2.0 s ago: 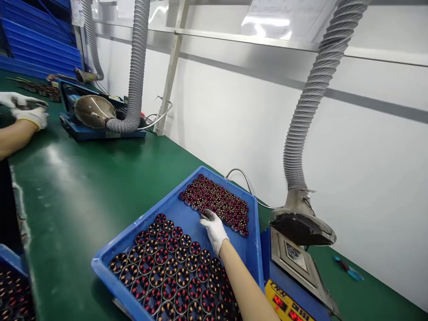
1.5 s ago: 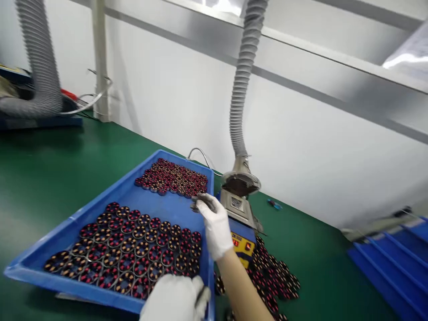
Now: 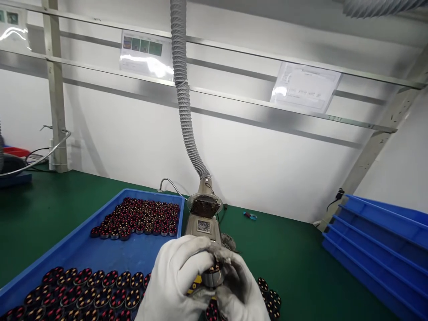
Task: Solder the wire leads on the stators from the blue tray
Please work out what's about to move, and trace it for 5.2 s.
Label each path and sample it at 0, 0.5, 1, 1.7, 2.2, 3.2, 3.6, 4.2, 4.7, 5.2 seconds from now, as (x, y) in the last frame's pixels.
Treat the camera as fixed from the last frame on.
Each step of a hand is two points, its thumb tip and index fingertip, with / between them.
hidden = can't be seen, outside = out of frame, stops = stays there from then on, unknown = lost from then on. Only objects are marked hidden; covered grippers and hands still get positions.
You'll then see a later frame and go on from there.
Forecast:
round stator with copper windings: (212, 274) (218, 290) (218, 286) (211, 275) (206, 272) (211, 275) (216, 271) (213, 276) (214, 277) (212, 270)
left hand: (215, 281)/(213, 260) (211, 285)/(220, 281) (216, 284)/(214, 281) (220, 285)/(224, 260) (191, 254)/(200, 260) (214, 288)/(218, 268) (200, 286)/(205, 254) (192, 259)/(198, 257) (191, 270)/(194, 261) (202, 268)/(207, 245)
right hand: (220, 283)/(219, 255) (255, 276)/(243, 275) (264, 276)/(262, 267) (221, 271)/(205, 250) (217, 268)/(207, 254) (216, 263)/(205, 261) (228, 264)/(213, 256) (223, 271)/(208, 258) (225, 279)/(212, 257) (206, 276)/(221, 265)

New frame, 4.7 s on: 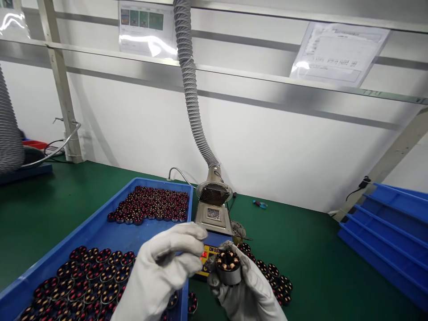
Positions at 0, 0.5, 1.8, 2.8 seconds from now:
round stator with copper windings: (228, 267) (227, 260) (220, 264) (206, 268)
left hand: (204, 260)/(208, 251) (216, 258)/(221, 234) (211, 245)/(208, 225) (205, 232)/(210, 231)
right hand: (241, 269)/(225, 246) (220, 265)/(236, 255) (220, 269)/(227, 269) (213, 270)/(216, 271)

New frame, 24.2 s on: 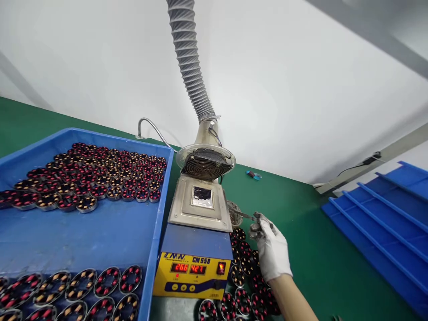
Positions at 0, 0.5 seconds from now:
right hand: (258, 213)/(255, 214) (264, 257)/(260, 241)

